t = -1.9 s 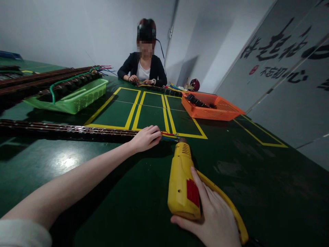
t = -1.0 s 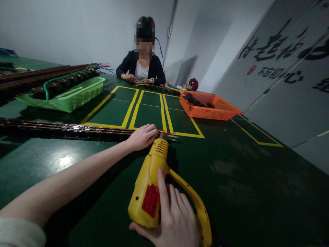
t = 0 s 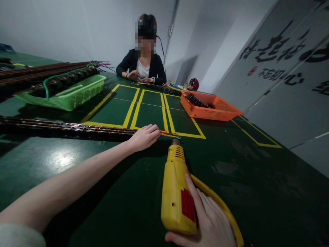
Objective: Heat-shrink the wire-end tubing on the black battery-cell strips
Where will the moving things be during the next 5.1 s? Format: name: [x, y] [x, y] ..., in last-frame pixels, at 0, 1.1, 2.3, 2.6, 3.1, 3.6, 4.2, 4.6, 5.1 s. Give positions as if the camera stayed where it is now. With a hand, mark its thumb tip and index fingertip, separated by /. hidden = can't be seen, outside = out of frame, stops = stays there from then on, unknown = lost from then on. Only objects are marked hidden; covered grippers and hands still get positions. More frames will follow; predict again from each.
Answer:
yellow heat gun: [178, 189] [169, 188] [154, 190] [160, 190] [181, 183] [183, 183] [179, 183] stops
left hand: [160, 136]/[160, 136] [159, 136]/[161, 135] [156, 132]/[161, 126] [156, 132]/[160, 130] [159, 142]/[169, 137] [162, 147]/[172, 142] [170, 136]/[171, 134] [172, 137]/[172, 137] [173, 124]/[173, 128]
right hand: [167, 234]/[191, 175] [155, 236]/[181, 172] [133, 241]/[164, 174] outside/[169, 174] [168, 223]/[193, 171] [170, 220]/[196, 172] [164, 224]/[192, 172] stops

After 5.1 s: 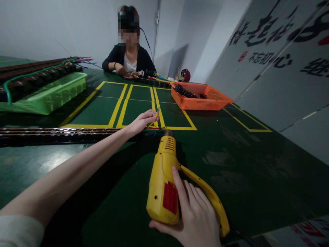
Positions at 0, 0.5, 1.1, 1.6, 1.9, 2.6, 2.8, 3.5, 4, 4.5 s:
yellow heat gun: [164, 180] [152, 184] [141, 186] [146, 186] [149, 183] [162, 176] [151, 182] [144, 187] [157, 179] [160, 174]
left hand: [158, 118]/[159, 123] [150, 126]/[152, 127] [147, 132]/[147, 128] [147, 136]/[148, 129] [147, 136]/[148, 129] [145, 134]/[149, 128] stops
right hand: [150, 226]/[176, 168] [135, 230]/[164, 168] [143, 217]/[154, 174] [138, 227]/[157, 171] [140, 229]/[160, 170] [150, 215]/[172, 166] [141, 228]/[163, 169] [136, 236]/[151, 172] [149, 221]/[168, 169] [150, 213]/[171, 165]

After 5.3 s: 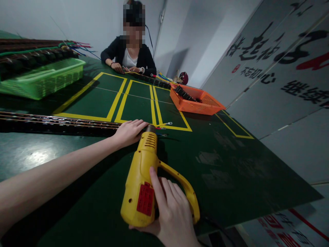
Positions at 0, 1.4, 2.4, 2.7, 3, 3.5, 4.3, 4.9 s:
yellow heat gun: [142, 180] [144, 179] [148, 179] [144, 180] [154, 171] [150, 176] stops
right hand: [129, 222]/[154, 165] [132, 221]/[156, 166] [136, 223]/[160, 167] [133, 225]/[156, 167] [143, 207]/[166, 163] [139, 217]/[162, 164] [139, 211]/[163, 163] [142, 213]/[164, 163]

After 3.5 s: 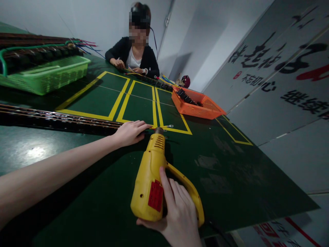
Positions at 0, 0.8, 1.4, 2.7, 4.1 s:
yellow heat gun: [150, 178] [151, 174] [152, 177] [150, 175] [158, 172]
right hand: [137, 218]/[163, 166] [137, 212]/[163, 165] [140, 214]/[165, 165] [139, 214]/[159, 165] [149, 206]/[169, 164]

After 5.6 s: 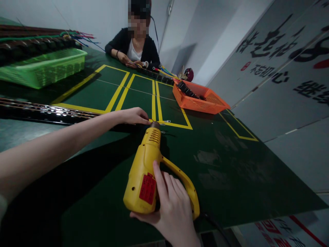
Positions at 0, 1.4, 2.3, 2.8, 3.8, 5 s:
yellow heat gun: [145, 172] [139, 178] [156, 170] [132, 180] [142, 174] [139, 172]
left hand: [151, 123]/[147, 125] [152, 113]/[149, 121] [150, 115]/[148, 119] [150, 115]/[148, 118] [150, 114]/[149, 118] [151, 111]/[148, 117]
right hand: [131, 210]/[156, 161] [154, 150]/[154, 164] [172, 151]/[168, 161] [152, 156]/[150, 167] [163, 162]/[155, 155] [161, 162]/[154, 154]

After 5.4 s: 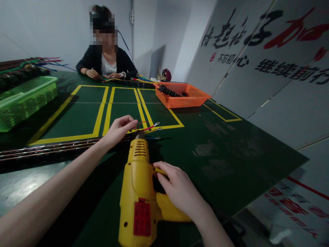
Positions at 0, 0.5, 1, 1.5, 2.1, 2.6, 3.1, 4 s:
yellow heat gun: [138, 192] [151, 177] [145, 186] [138, 192] [151, 175] [139, 192] [140, 188] [137, 192]
left hand: [139, 121]/[135, 127] [142, 126]/[141, 124] [138, 121]/[138, 125] [139, 121]/[137, 122] [137, 120]/[137, 124] [137, 120]/[136, 124] [136, 120]/[133, 125] [135, 120]/[133, 126]
right hand: [159, 172]/[150, 167] [169, 164]/[162, 158] [164, 168]/[156, 162] [158, 172]/[150, 167] [169, 162]/[163, 155] [159, 172]/[150, 166] [160, 170]/[151, 163] [158, 172]/[149, 167]

